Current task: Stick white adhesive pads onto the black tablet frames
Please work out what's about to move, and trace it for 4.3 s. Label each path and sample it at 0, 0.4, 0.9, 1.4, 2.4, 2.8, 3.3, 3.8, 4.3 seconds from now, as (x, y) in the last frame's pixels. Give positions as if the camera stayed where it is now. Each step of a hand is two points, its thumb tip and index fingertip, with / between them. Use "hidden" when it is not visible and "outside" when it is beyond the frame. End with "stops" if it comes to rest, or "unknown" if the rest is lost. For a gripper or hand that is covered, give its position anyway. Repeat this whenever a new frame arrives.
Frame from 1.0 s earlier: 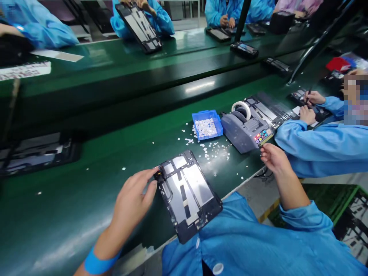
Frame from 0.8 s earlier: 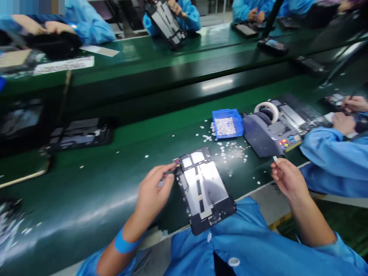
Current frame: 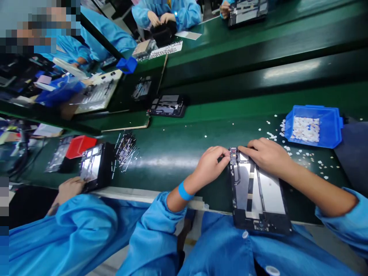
left hand: (227, 157)/(229, 158) (233, 162)/(234, 161) (233, 156)/(234, 158) (237, 163)/(238, 163) (236, 149)/(236, 152) (235, 149)/(236, 152) (234, 150)/(234, 148) (236, 151)/(235, 146) (228, 168)/(226, 155)
right hand: (251, 152)/(240, 149) (251, 154)/(241, 149) (251, 154)/(242, 150) (251, 154)/(242, 150) (252, 153)/(242, 150) (253, 153)/(242, 150) (252, 152)/(242, 150) (252, 153)/(242, 150) (289, 174)/(282, 163)

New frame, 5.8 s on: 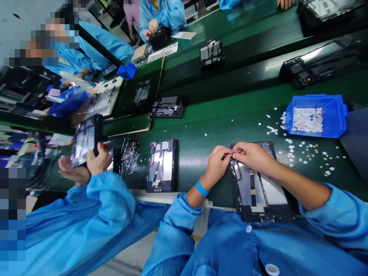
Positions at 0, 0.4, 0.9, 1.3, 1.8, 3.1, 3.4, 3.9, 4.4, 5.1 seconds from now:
left hand: (229, 155)/(232, 154) (232, 157)/(233, 157) (232, 161)/(235, 160) (232, 157)/(231, 157) (232, 159)/(231, 159) (227, 160)/(231, 153) (228, 160)/(233, 153) (223, 155)/(233, 152) (225, 157)/(233, 152) (224, 156)/(227, 145)
right hand: (234, 155)/(232, 156) (237, 153)/(234, 153) (237, 155)/(236, 158) (303, 119)/(302, 124) (236, 156)/(236, 160) (238, 150)/(240, 155) (238, 150)/(240, 154) (247, 159)/(236, 157) (246, 160)/(234, 157) outside

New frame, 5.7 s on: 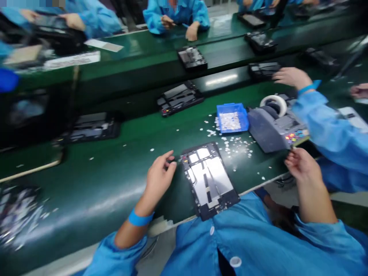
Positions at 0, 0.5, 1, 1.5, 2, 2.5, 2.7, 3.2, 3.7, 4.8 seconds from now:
small tape strip: (292, 148) (191, 174) (187, 159) hidden hidden hidden hidden hidden hidden hidden
left hand: (174, 163)/(172, 153) (191, 176)/(191, 177) (184, 174)/(187, 172) (183, 167)/(185, 169) (175, 170)/(176, 172) (183, 175)/(186, 176) (184, 174)/(188, 174) (186, 174)/(188, 171) (183, 168)/(186, 169) (186, 158)/(187, 161)
right hand: (288, 151)/(293, 156) (192, 177)/(191, 181) (199, 158)/(190, 158) (199, 157)/(192, 157) (202, 158)/(191, 157) (205, 157)/(192, 158) (205, 157)/(192, 158) (203, 156)/(192, 156) (201, 157)/(191, 156) (200, 157)/(191, 156)

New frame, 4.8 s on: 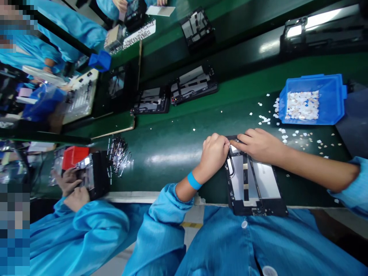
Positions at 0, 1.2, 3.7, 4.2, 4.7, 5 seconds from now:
black tablet frame: (254, 177) (251, 182) (58, 185) stops
black tablet frame: (151, 100) (151, 100) (140, 88) (225, 153) (224, 156) (245, 177)
black tablet frame: (193, 84) (193, 84) (251, 37) (242, 174) (233, 183) hidden
left hand: (227, 143)/(227, 146) (226, 141)/(224, 140) (130, 80)/(134, 80) (206, 165)/(200, 154) (209, 174)/(197, 155) (224, 189)/(215, 161)
right hand: (242, 146)/(232, 143) (244, 146)/(235, 143) (266, 33)/(267, 32) (244, 190)/(241, 181) (251, 170)/(249, 148) (274, 209)/(276, 174)

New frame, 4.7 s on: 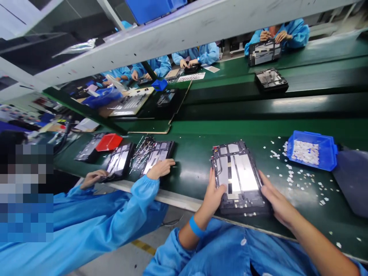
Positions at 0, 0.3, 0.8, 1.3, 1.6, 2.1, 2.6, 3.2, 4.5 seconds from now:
black tablet frame: (237, 175) (254, 198) stops
left hand: (225, 183)/(216, 167) (236, 199)/(231, 174) (234, 159)/(238, 159) (237, 163)/(238, 159) (237, 163)/(238, 164) (238, 167)/(240, 169) (237, 162)/(233, 163) (237, 163)/(235, 164) (230, 161)/(237, 155)
right hand: (262, 187)/(260, 173) (279, 230)/(282, 202) (258, 168)/(251, 163) (241, 160)/(240, 162) (242, 161)/(239, 164) (252, 161)/(249, 165) (258, 161)/(256, 163) (264, 156)/(263, 160) (245, 155)/(245, 161)

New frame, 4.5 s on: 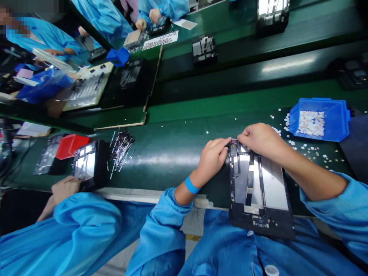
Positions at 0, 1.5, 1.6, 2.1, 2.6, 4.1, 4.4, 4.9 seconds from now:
black tablet frame: (259, 186) (260, 186) (260, 186) (262, 187) (260, 185) (262, 194) stops
small tape strip: hidden hidden hidden hidden hidden (303, 170) (233, 156) (232, 153)
left hand: (226, 148)/(233, 140) (229, 147)/(233, 142) (229, 147)/(233, 142) (228, 149)/(234, 143) (227, 141)/(235, 137) (245, 163)/(246, 151) (230, 154)/(229, 156) (228, 166)/(229, 168)
right hand: (243, 138)/(244, 145) (241, 140)/(243, 146) (241, 140)/(243, 146) (242, 141)/(240, 141) (251, 152)/(237, 146) (310, 179)/(306, 183) (236, 158)/(233, 163) (250, 155)/(237, 151)

